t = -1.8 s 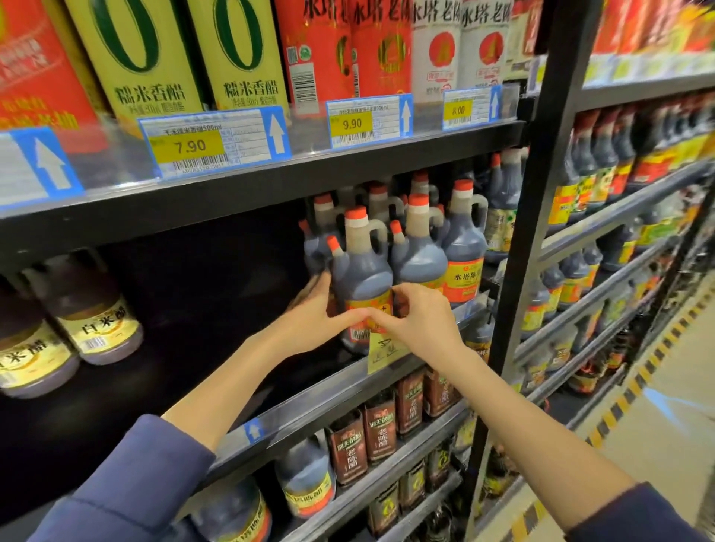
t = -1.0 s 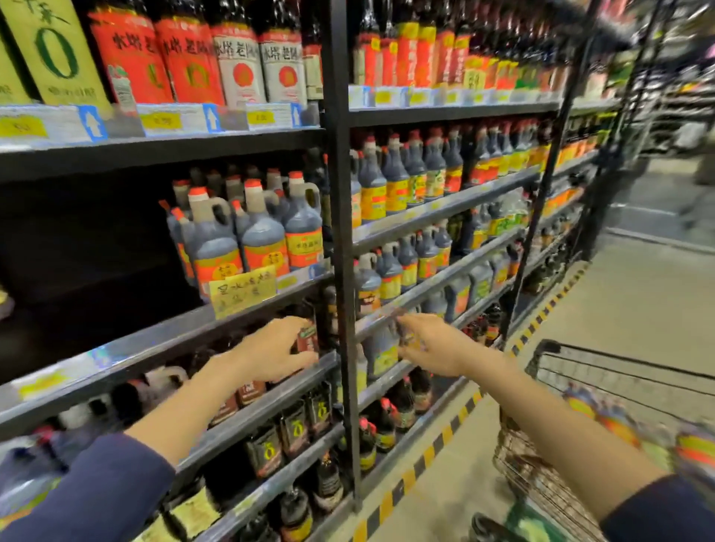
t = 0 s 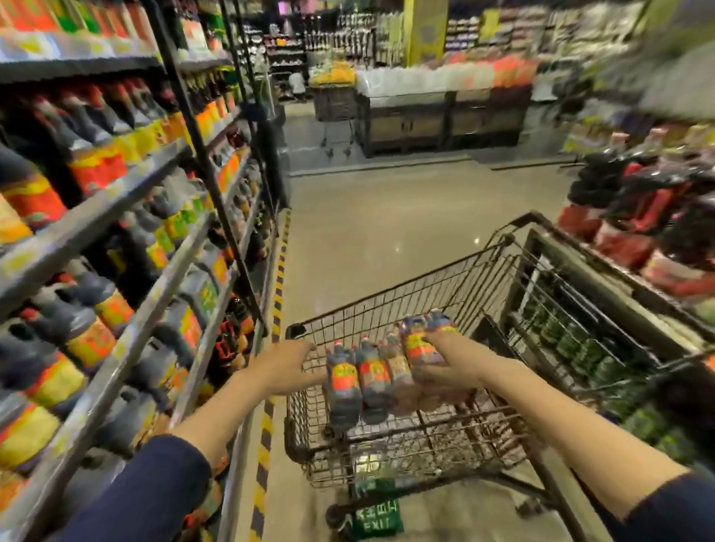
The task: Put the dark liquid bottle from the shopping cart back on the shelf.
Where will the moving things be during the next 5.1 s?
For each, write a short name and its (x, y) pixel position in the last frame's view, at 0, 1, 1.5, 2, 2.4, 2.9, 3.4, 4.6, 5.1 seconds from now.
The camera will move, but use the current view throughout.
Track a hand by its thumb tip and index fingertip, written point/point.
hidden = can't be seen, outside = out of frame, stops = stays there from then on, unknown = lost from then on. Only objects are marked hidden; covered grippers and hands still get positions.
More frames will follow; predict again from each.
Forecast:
dark vinegar jug with red cap and orange-yellow label: (419, 344) (419, 344) (419, 344) (421, 342) (413, 340) (404, 338) (405, 329) outside hidden
dark vinegar jug with red cap and orange-yellow label: (444, 331) (444, 331) (444, 331) (449, 330) (447, 333) (447, 336) (450, 325) (205, 407) hidden
left hand: (334, 372)/(316, 339) (443, 338)/(421, 326) (440, 341)/(421, 342) (440, 338)/(417, 351) (428, 342)/(409, 344) (419, 338)/(398, 341) (422, 330)/(403, 331) outside unknown
right hand: (421, 369)/(420, 348) (491, 323)/(493, 309) (469, 325)/(467, 318) (457, 340)/(456, 334) (434, 340)/(455, 336) (434, 347)/(460, 337) (437, 327)/(457, 333) (233, 497)/(212, 389) unknown

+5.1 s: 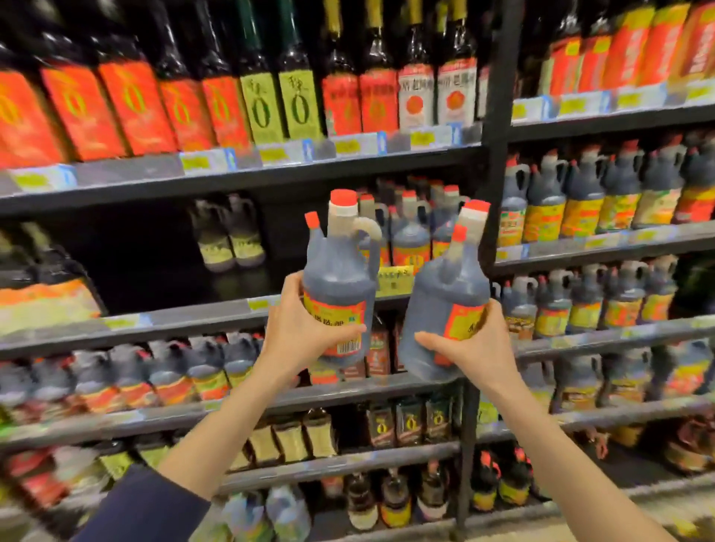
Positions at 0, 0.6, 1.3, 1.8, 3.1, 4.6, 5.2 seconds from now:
dark vinegar jug with red cap and orange-yellow label: (338, 285) (301, 240) (324, 237) (327, 247) (331, 240) (326, 226) (326, 226)
dark vinegar jug with red cap and orange-yellow label: (446, 300) (385, 249) (374, 231) (361, 229) (330, 228) (322, 228) (310, 236)
left hand: (361, 325)/(320, 276) (322, 273)/(291, 232) (337, 261)/(311, 231) (334, 269)/(319, 242) (330, 228)/(327, 216) (314, 224)/(313, 206) (319, 263)/(317, 224)
right hand: (416, 334)/(460, 297) (362, 280)/(397, 242) (356, 262)/(384, 230) (342, 257)/(374, 226) (316, 260)/(351, 227) (310, 262)/(339, 232) (303, 267)/(332, 236)

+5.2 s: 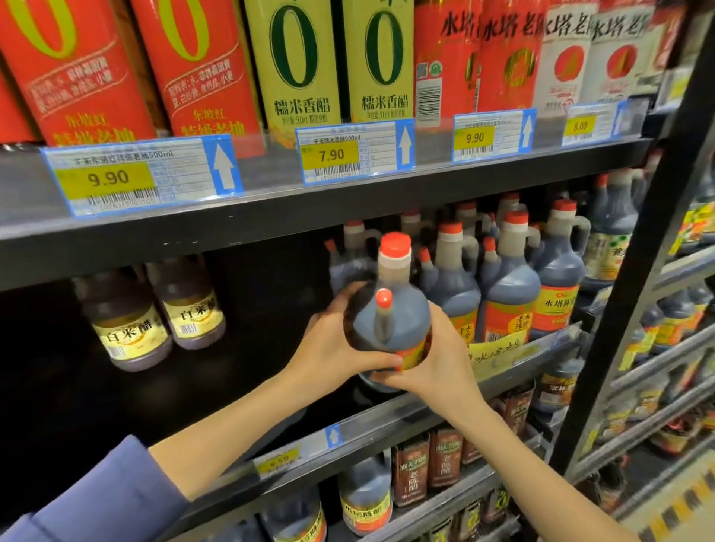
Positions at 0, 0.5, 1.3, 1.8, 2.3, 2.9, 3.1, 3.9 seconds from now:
dark vinegar jug with red cap and orange-yellow label: (389, 318) (385, 320) (386, 312) (389, 313) (387, 314) (388, 317) (390, 321) (439, 364)
left hand: (405, 364)/(375, 284) (399, 352)/(371, 296) (383, 324)/(368, 305) (368, 323)/(371, 299) (396, 348)/(358, 292) (389, 347)/(363, 298) (388, 357)/(362, 306) outside/(611, 500)
right hand: (367, 374)/(400, 301) (370, 373)/(402, 335) (378, 366)/(402, 327) (372, 362)/(413, 323) (379, 370)/(413, 335) (376, 368)/(413, 343) (379, 371)/(415, 332) outside

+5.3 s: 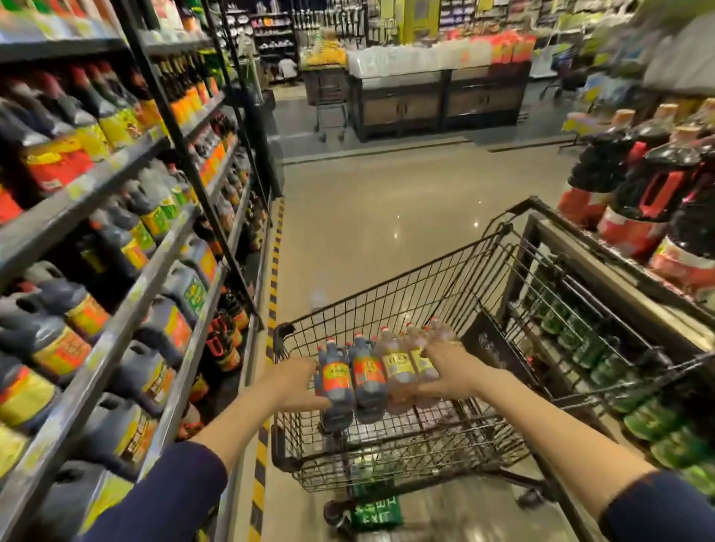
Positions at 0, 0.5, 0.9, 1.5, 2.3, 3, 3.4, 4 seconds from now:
dark vinegar jug with red cap and orange-yellow label: (336, 383) (336, 383) (336, 383) (336, 376) (316, 374) (313, 371) (301, 359) (186, 373)
dark vinegar jug with red cap and orange-yellow label: (369, 378) (369, 378) (369, 378) (369, 378) (364, 366) (361, 364) (354, 344) (273, 313)
left hand: (335, 399)/(320, 366) (351, 363)/(338, 347) (351, 361)/(338, 360) (355, 374)/(326, 382) (329, 368)/(317, 380) (327, 364)/(314, 376) (323, 355)/(305, 363) (228, 378)/(190, 380)
right hand: (400, 387)/(408, 332) (400, 348)/(397, 325) (388, 353)/(396, 345) (373, 369)/(377, 364) (346, 378)/(379, 366) (348, 372)/(363, 366) (342, 353)/(358, 349) (275, 338)/(276, 317)

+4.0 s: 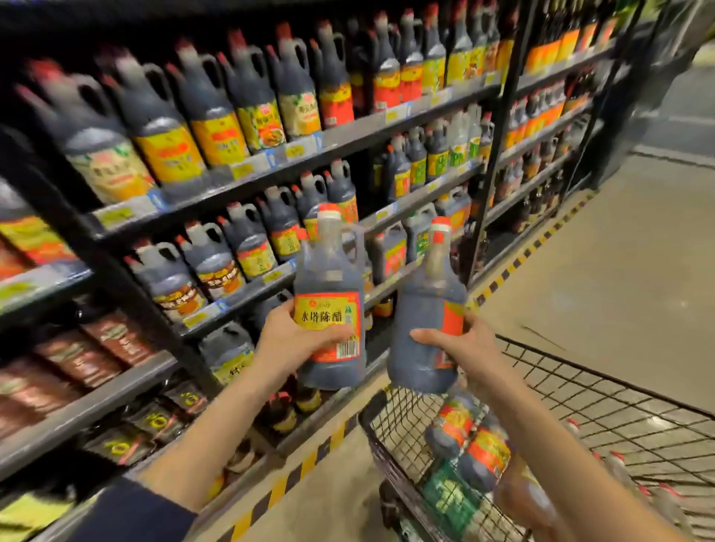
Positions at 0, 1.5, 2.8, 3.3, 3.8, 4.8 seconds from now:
dark vinegar jug with red cap and orange-yellow label: (330, 304) outside outside outside outside outside
dark vinegar jug with red cap and orange-yellow label: (428, 313) outside outside outside outside outside
left hand: (345, 335)/(325, 312) outside outside outside outside outside
right hand: (406, 336)/(428, 318) outside outside outside outside outside

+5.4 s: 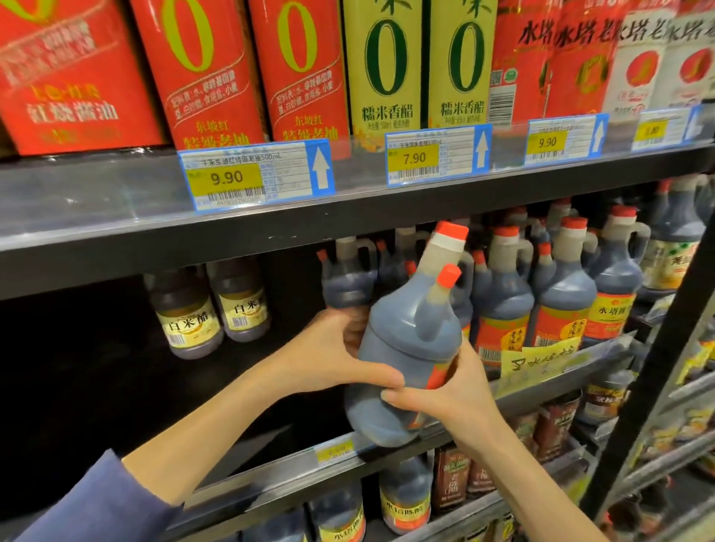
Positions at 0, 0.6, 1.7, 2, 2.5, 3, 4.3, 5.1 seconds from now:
dark vinegar jug with red cap and orange-yellow label: (408, 341) (374, 325) (366, 333) (369, 328) (369, 327) (368, 327) (401, 356) hidden
left hand: (399, 376)/(405, 328) (378, 380)/(363, 303) (383, 343)/(349, 306) (369, 333)/(360, 311) (373, 336)/(363, 311) (379, 341)/(358, 309) (530, 525)/(491, 427) outside
right hand: (384, 398)/(410, 325) (361, 383)/(390, 332) (378, 390)/(385, 366) (366, 381)/(402, 370) (367, 382)/(401, 361) (363, 384)/(403, 373) outside/(639, 443) unknown

